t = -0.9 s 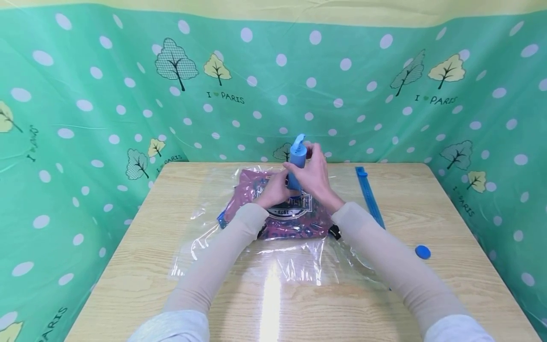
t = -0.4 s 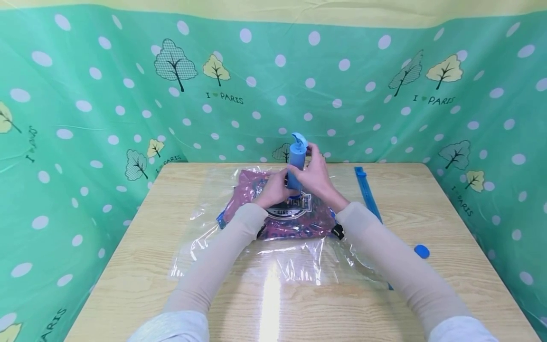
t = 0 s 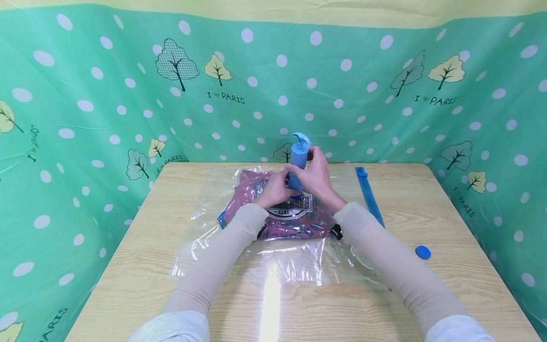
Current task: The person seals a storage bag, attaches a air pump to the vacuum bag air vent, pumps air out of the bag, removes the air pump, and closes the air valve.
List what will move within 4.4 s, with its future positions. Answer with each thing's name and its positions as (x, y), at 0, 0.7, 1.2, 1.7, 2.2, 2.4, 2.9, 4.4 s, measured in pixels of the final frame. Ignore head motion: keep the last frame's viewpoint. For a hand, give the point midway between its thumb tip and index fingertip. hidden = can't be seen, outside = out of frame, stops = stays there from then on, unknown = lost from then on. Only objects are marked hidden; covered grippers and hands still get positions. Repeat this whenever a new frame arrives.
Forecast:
blue hand air pump: (297, 164) (298, 165) (299, 165) (301, 168) (306, 169) (306, 168) (309, 168) (323, 174)
left hand: (295, 181) (296, 181) (295, 181) (279, 178) (228, 182) (211, 187) (190, 199) (194, 211)
right hand: (293, 158) (295, 158) (296, 157) (299, 156) (302, 159) (303, 160) (306, 161) (321, 165)

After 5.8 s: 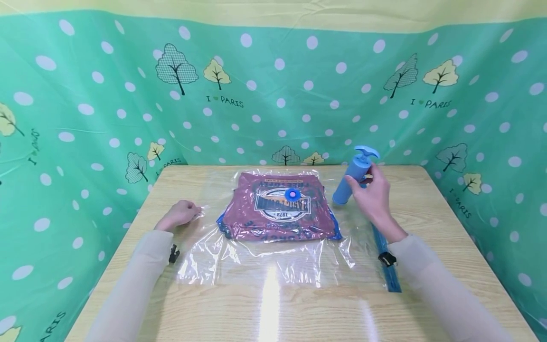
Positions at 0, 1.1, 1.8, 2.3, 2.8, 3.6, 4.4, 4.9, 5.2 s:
blue hand air pump: (352, 178) (378, 183) (398, 186) (411, 189) (417, 193) stops
round blue valve cap: (421, 253) (421, 253) (421, 253) (421, 253) (421, 253) (421, 253) (419, 252) (408, 252) (406, 253)
right hand: (352, 170) (381, 175) (402, 177) (415, 183) (421, 186) (423, 185) (413, 248) (402, 254) (401, 254)

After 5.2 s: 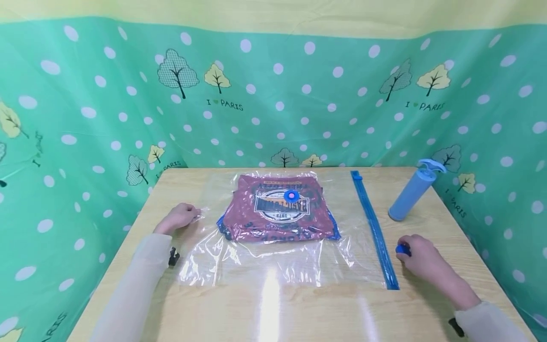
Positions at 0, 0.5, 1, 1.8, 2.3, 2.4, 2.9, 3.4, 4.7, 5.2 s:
round blue valve cap: (403, 250) (399, 239) (373, 222) (348, 209) (333, 205) (330, 204) (320, 201) (304, 198) (289, 196) (289, 195)
right hand: (399, 252) (393, 240) (367, 223) (343, 211) (328, 206) (326, 205) (314, 201) (299, 198) (287, 196) (285, 195)

